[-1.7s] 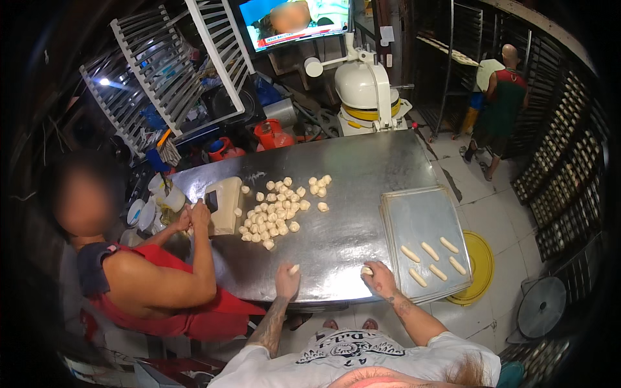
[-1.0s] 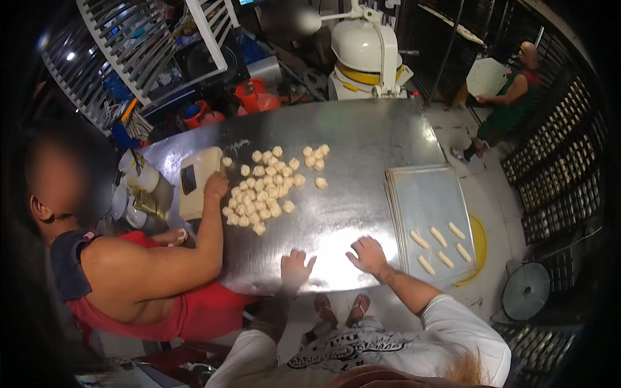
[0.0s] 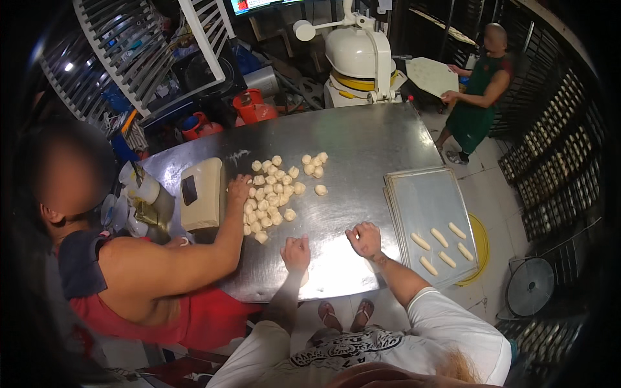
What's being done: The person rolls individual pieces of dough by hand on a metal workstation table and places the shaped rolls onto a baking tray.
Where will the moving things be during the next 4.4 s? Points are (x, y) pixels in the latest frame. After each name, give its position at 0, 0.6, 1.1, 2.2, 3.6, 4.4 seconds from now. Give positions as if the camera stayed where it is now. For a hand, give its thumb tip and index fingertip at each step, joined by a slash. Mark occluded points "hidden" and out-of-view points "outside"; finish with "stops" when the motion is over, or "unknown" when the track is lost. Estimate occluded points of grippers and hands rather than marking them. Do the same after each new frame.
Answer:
left hand: (308, 237)/(305, 245) (306, 271)/(301, 268) (314, 259)/(304, 259) (318, 274)/(307, 264) (326, 270)/(313, 258) (324, 252)/(312, 238)
right hand: (351, 233)/(358, 235) (363, 270)/(370, 259) (353, 261)/(364, 252) (362, 274)/(370, 249) (348, 278)/(358, 254) (343, 266)/(347, 241)

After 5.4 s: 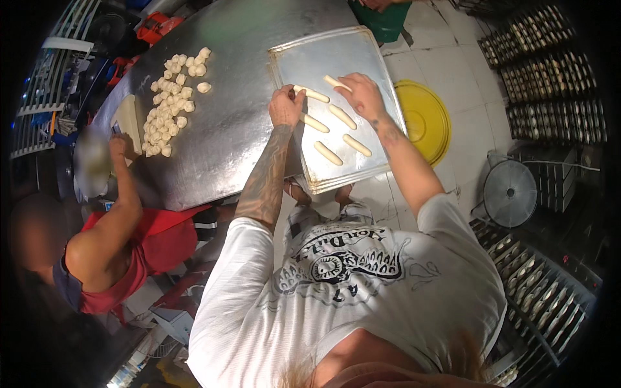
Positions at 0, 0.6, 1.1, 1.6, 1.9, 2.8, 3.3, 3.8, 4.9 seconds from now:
dough piece: hidden hidden (200, 118) (215, 156) hidden hidden hidden hidden hidden
dough piece: hidden hidden (223, 122) (270, 146) hidden hidden hidden hidden hidden
left hand: (304, 87)/(290, 81) (209, 135)/(209, 129) (207, 121)/(203, 115) (220, 157)/(215, 152) (219, 157)/(210, 153) (227, 145)/(221, 147) (219, 136)/(217, 143) (222, 148)/(216, 147) (223, 155)/(220, 157)
right hand: (343, 86)/(344, 76) (228, 129)/(233, 112) (230, 125)/(237, 115) (272, 148)/(275, 140) (267, 148)/(277, 134) (255, 132)/(266, 129) (253, 124)/(265, 124) (259, 136)/(268, 122) (256, 149)/(272, 134)

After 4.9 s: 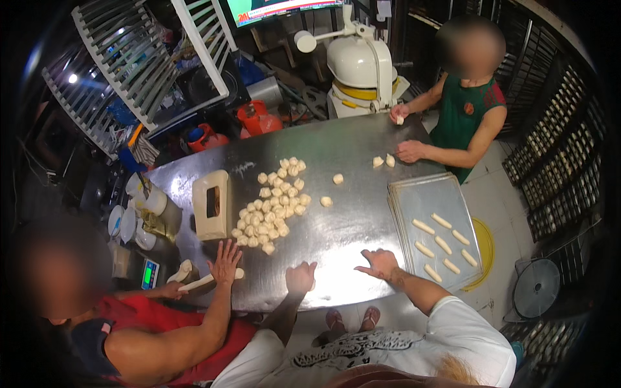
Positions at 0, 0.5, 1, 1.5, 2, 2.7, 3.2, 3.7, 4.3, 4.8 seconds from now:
dough piece: hidden hidden hidden hidden hidden (316, 280) (397, 218) (415, 202) stops
dough piece: hidden hidden hidden hidden hidden (368, 264) (455, 212) stops
dough piece: (326, 202) (326, 202) (326, 202) (326, 202) (326, 202) (326, 202) (326, 202) (326, 202) (325, 204) (389, 258)
left hand: (318, 270)/(311, 271) (323, 269)/(314, 270) (329, 266)/(319, 247) (326, 257)/(314, 243) (328, 277)/(319, 263) (315, 287)/(314, 278) (391, 216)/(375, 207) (395, 223)/(399, 226) (305, 218)/(298, 208) (311, 272)/(301, 270)
right hand: (357, 269)/(369, 258) (361, 267)/(372, 258) (359, 270)/(369, 244) (347, 263)/(359, 239) (346, 276)/(358, 254) (365, 269)/(363, 264) (454, 219)/(455, 209) (421, 256)/(420, 244) (323, 209)/(323, 207) (383, 264)/(384, 254)

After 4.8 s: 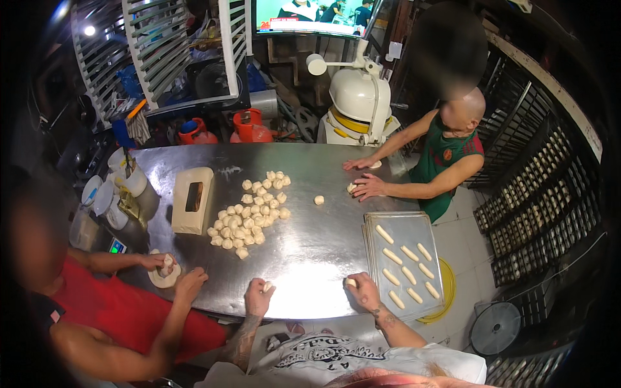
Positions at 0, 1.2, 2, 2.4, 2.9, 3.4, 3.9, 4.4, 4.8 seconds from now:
left hand: (274, 286)/(264, 283) (278, 267)/(271, 271) (270, 290)/(263, 285) (273, 276)/(265, 279) (277, 277)/(268, 280) (277, 292)/(271, 274) (277, 277)/(264, 260) (274, 263)/(263, 249) (271, 253)/(261, 242)
right hand: (345, 287)/(346, 278) (316, 272)/(324, 274) (329, 296)/(337, 283) (319, 286)/(330, 278) (318, 285)/(328, 276) (325, 307)/(334, 283) (309, 291)/(323, 269) (308, 275)/(320, 257) (310, 271)/(321, 253)

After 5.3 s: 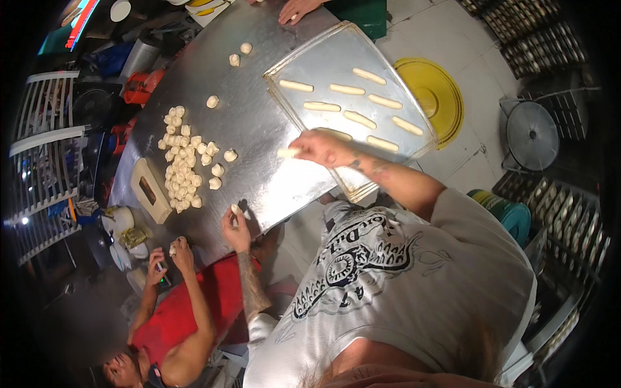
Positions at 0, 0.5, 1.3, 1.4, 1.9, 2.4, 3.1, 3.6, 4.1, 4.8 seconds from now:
dough piece: (322, 107) (322, 107) (318, 113) (322, 115) (377, 111) (346, 88) hidden hidden hidden hidden
dough piece: (346, 89) (346, 89) (348, 99) (352, 102) (408, 100) (376, 76) hidden hidden hidden hidden
dough piece: (296, 86) (296, 86) (299, 91) (303, 93) (364, 86) (323, 71) hidden hidden hidden hidden
dough piece: (369, 76) (369, 76) (374, 90) (378, 92) (432, 91) (404, 64) hidden hidden hidden hidden
dough piece: (235, 210) (318, 73) (327, 75) (331, 77) (385, 71) (354, 47) hidden hidden hidden hidden
dough piece: (288, 152) (347, 54) (357, 64) (361, 66) (413, 61) (385, 36) hidden hidden hidden hidden
dough piece: (214, 182) (214, 182) (214, 182) (214, 182) (214, 182) (214, 182) (225, 174) (237, 207) (239, 218) hidden
dough piece: (217, 170) (217, 170) (217, 170) (217, 170) (217, 170) (217, 170) (220, 163) (298, 178) (296, 174) hidden
metal baking tray: (349, 105) (349, 105) (352, 116) (357, 120) (413, 121) (383, 100) hidden hidden hidden hidden
left hand: (242, 213)/(234, 208) (309, 71)/(293, 73) (307, 172)/(318, 171) (312, 174)/(322, 171) (369, 173)/(366, 172) (337, 167)/(335, 163) (238, 172)/(224, 166) (245, 197)/(237, 196) (251, 209)/(242, 208) (252, 192)/(248, 198)
right hand: (299, 156)/(294, 147) (396, 84)/(394, 76) (416, 128)/(415, 132) (419, 133)/(415, 138) (464, 137)/(455, 140) (452, 113)/(449, 107) (229, 161)/(225, 149) (305, 174)/(300, 163) (302, 170)/(302, 159) (284, 170)/(291, 163)

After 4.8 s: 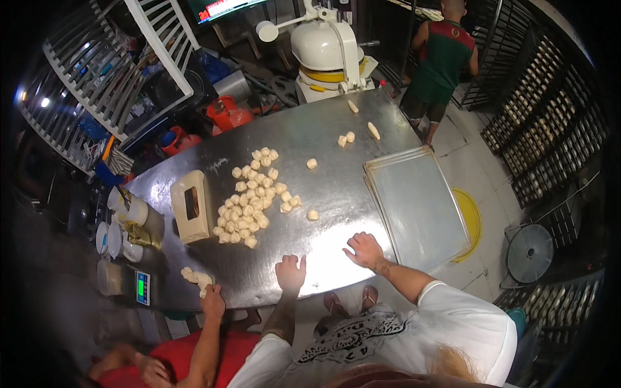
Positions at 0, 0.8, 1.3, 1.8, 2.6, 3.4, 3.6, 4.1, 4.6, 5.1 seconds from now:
left hand: (307, 259)/(298, 263) (296, 242)/(290, 250) (296, 252)/(288, 250) (298, 267)/(292, 267) (294, 252)/(291, 257) (294, 250)/(292, 256) (290, 253)/(286, 259) (297, 256)/(291, 262) (306, 263)/(295, 256) (306, 259)/(291, 245)
right hand: (347, 249)/(354, 244) (341, 235)/(348, 234) (345, 243)/(349, 234) (359, 258)/(365, 243) (345, 246)/(351, 237) (355, 222)/(359, 217) (344, 247)/(350, 244) (346, 249)/(355, 242) (354, 256)/(358, 236) (347, 265)/(355, 239)

